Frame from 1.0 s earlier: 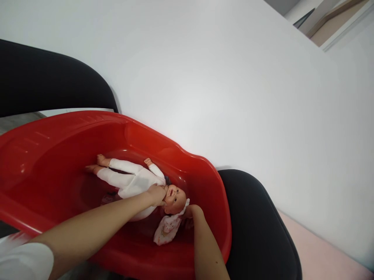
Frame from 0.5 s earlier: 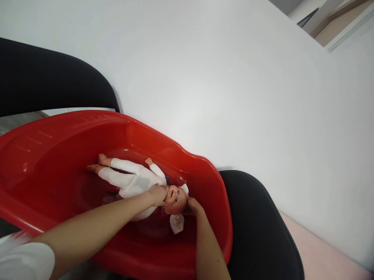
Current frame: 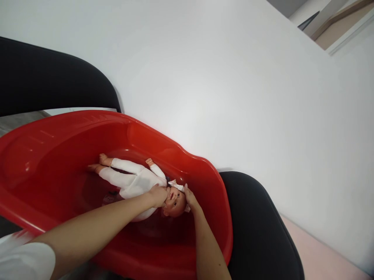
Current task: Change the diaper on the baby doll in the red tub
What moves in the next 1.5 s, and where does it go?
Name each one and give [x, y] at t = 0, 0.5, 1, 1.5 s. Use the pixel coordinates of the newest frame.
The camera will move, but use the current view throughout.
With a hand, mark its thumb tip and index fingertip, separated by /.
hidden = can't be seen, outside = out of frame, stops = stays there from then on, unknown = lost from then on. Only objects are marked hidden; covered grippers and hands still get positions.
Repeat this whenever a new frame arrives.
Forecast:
white patterned cloth: [178, 187] [175, 184] [172, 180] [169, 187]
left hand: [166, 206]/[170, 193] [167, 204]/[169, 189] [168, 181]/[169, 178] [165, 181]/[164, 177]
right hand: [181, 180]/[174, 188] [180, 184]/[179, 187] [171, 182]/[172, 184] [172, 192]/[173, 181]

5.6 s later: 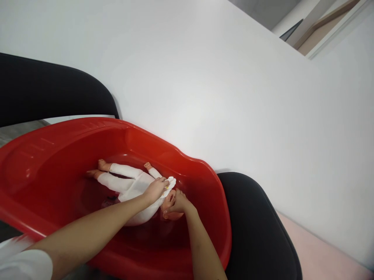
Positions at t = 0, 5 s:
white patterned cloth: [168, 185] [156, 202]
left hand: [166, 187]/[169, 187] [159, 192]/[163, 189]

